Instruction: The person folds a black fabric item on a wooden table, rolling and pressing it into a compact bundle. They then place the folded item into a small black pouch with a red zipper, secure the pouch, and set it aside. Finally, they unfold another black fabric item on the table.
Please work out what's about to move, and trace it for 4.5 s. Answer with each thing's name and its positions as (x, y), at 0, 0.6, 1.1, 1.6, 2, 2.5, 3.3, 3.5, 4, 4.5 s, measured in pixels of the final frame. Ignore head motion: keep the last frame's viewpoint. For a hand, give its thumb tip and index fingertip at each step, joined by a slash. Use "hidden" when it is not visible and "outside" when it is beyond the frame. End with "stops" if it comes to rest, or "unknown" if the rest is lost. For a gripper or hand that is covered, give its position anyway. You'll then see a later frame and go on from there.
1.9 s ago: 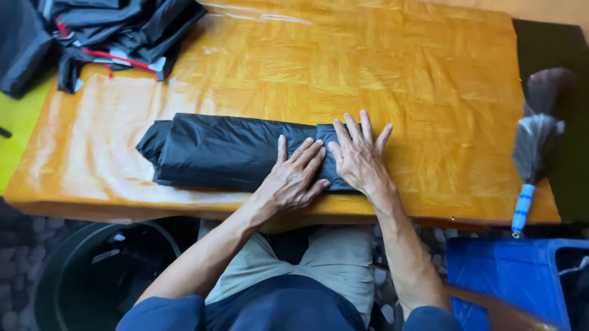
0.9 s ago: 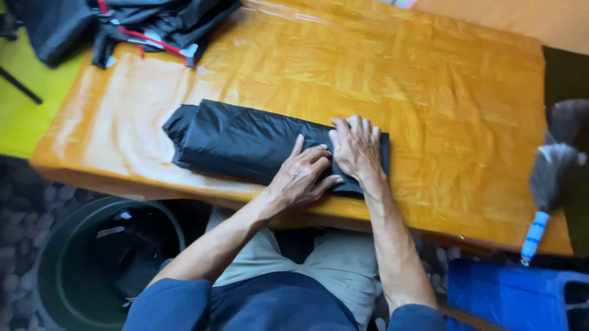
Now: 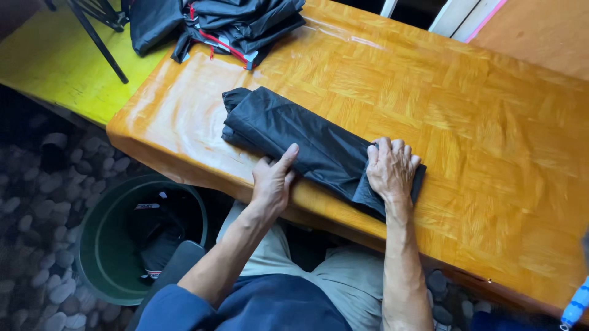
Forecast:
black folded fabric item: (318, 150) (322, 146) (321, 145) (358, 166) (361, 168) (363, 169) (362, 167) (363, 168) (358, 168) (356, 166)
left hand: (300, 143)/(284, 145) (309, 133)/(283, 131) (304, 142)/(298, 141) (320, 162)/(332, 143) (304, 175)/(350, 155) (356, 215)/(392, 149) (344, 198)/(390, 170) (347, 198)/(389, 166) (345, 194)/(386, 170) (364, 194)/(387, 174)
right hand: (371, 147)/(376, 144) (372, 148)/(378, 145) (369, 151)/(370, 138) (376, 167)/(380, 151) (376, 161)/(383, 152) (375, 159)/(384, 149) (378, 163)/(381, 151) (381, 162)/(384, 146) (419, 153)/(413, 148) (398, 150)/(395, 134)

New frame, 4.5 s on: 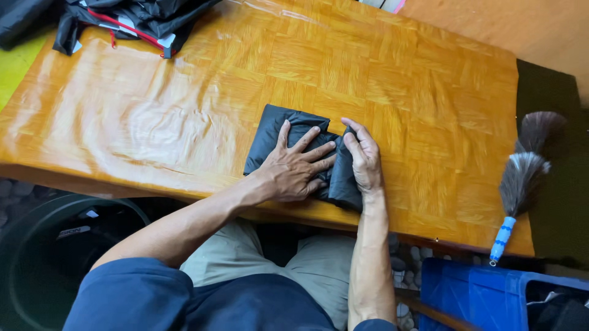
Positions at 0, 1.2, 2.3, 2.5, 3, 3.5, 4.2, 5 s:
black folded fabric item: (308, 154) (315, 155) (316, 156) (314, 157) (313, 157) (314, 156) (316, 160) (321, 160)
left hand: (320, 182)/(339, 158) (328, 195)/(331, 133) (327, 191)/(340, 130) (325, 191)/(338, 132) (316, 209)/(336, 124) (319, 210)/(343, 129) (330, 189)/(337, 136) (341, 182)/(335, 131)
right hand: (347, 133)/(342, 116) (332, 136)/(344, 127) (340, 138)/(341, 141) (335, 151)/(336, 139) (339, 157)/(344, 133) (327, 160)/(334, 136) (334, 162)/(355, 144) (355, 171)/(375, 164)

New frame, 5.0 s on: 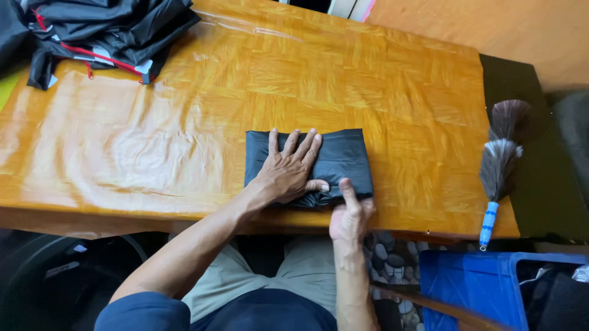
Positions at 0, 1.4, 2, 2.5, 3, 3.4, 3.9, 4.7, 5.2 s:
black folded fabric item: (309, 168) (280, 168) (270, 167) (262, 164) (264, 166) (289, 175) (290, 174) (286, 172) (288, 167)
left hand: (331, 187)/(319, 138) (287, 178)/(282, 150) (254, 167)/(260, 130) (247, 156)/(250, 125) (271, 142)/(250, 139) (276, 174)/(258, 146) (287, 188)/(269, 161) (288, 182)/(261, 157) (285, 181)/(259, 156)
right hand: (343, 175)/(361, 166) (304, 190)/(301, 159) (290, 198)/(261, 179) (278, 192)/(249, 180) (258, 219)/(246, 188) (284, 184)/(310, 154) (285, 194)/(321, 154) (247, 187)/(261, 186) (241, 181)/(255, 182)

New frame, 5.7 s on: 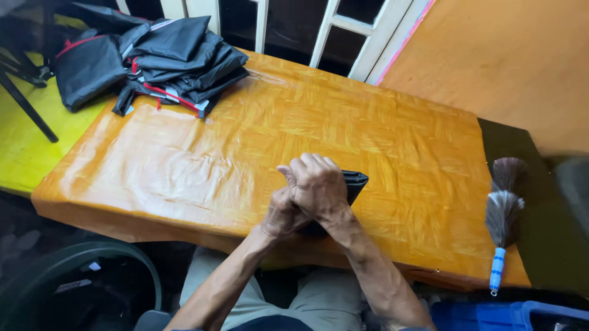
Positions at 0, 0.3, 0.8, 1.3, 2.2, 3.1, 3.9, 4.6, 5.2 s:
black folded fabric item: (331, 198) (316, 202) (318, 205) (315, 209) (312, 192) (309, 191) (297, 172) (308, 194) (313, 207)
left hand: (319, 209)/(303, 184) (322, 215)/(304, 189) (320, 220)/(299, 197) (320, 222)/(303, 203) (303, 167)/(310, 157) (307, 171)/(304, 155) (270, 151)/(272, 155) (287, 181)/(275, 158) (288, 194)/(285, 190)
right hand: (276, 173)/(299, 177) (318, 179)/(313, 169) (326, 203)/(352, 197) (311, 208)/(332, 189) (309, 179)/(314, 162) (323, 169)/(337, 152) (283, 200)/(293, 205) (300, 207)/(330, 188) (326, 206)/(337, 203)

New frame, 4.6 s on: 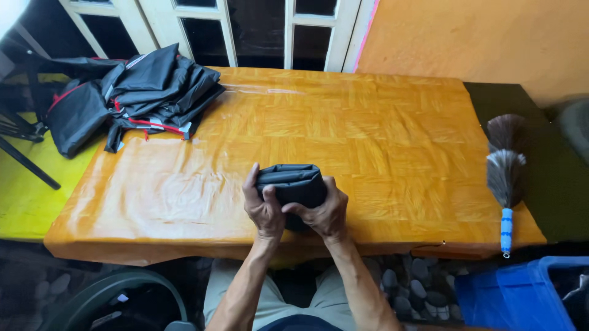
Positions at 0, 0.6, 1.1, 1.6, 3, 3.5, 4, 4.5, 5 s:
black folded fabric item: (293, 193) (300, 204) (295, 203) (292, 204) (294, 192) (290, 176) (315, 195) (308, 191) (297, 186)
left hand: (269, 184)/(255, 164) (275, 196)/(273, 193) (275, 196)/(272, 193) (274, 202)/(271, 191) (276, 160)/(272, 165) (294, 176)/(276, 170) (322, 206)/(293, 183) (321, 203)/(301, 180) (307, 192)/(277, 153)
right hand: (286, 206)/(315, 183) (308, 201)/(321, 196) (291, 213)/(303, 178) (287, 214)/(285, 183) (276, 184)/(287, 166) (295, 194)/(297, 165) (333, 190)/(333, 184) (338, 173)/(331, 183) (305, 148)/(314, 169)

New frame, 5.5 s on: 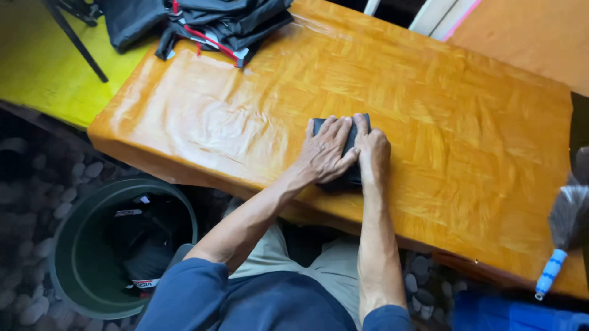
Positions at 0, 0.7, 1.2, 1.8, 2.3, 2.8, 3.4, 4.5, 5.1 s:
black folded fabric item: (341, 152) (341, 155) (319, 169) (343, 176) (348, 180) (351, 165) (352, 163) (348, 249) (376, 221)
black pouch with red zipper: (134, 18) (134, 18) (134, 18) (134, 18) (134, 18) (134, 18) (153, 24) (331, 118) (331, 118)
left hand: (358, 154)/(350, 122) (351, 139)/(348, 115) (330, 115)/(321, 132) (341, 166)/(340, 153) (338, 160)/(343, 163) (359, 149)/(369, 145) (355, 151)/(374, 148) (373, 264)/(385, 233) (415, 165)/(407, 165)
right hand: (360, 116)/(364, 139) (363, 122)/(364, 136) (318, 134)/(327, 129) (346, 154)/(357, 151) (355, 159)/(364, 156) (211, 51)/(199, 30) (209, 51)/(197, 38) (376, 257)/(365, 199) (391, 226)/(390, 200)

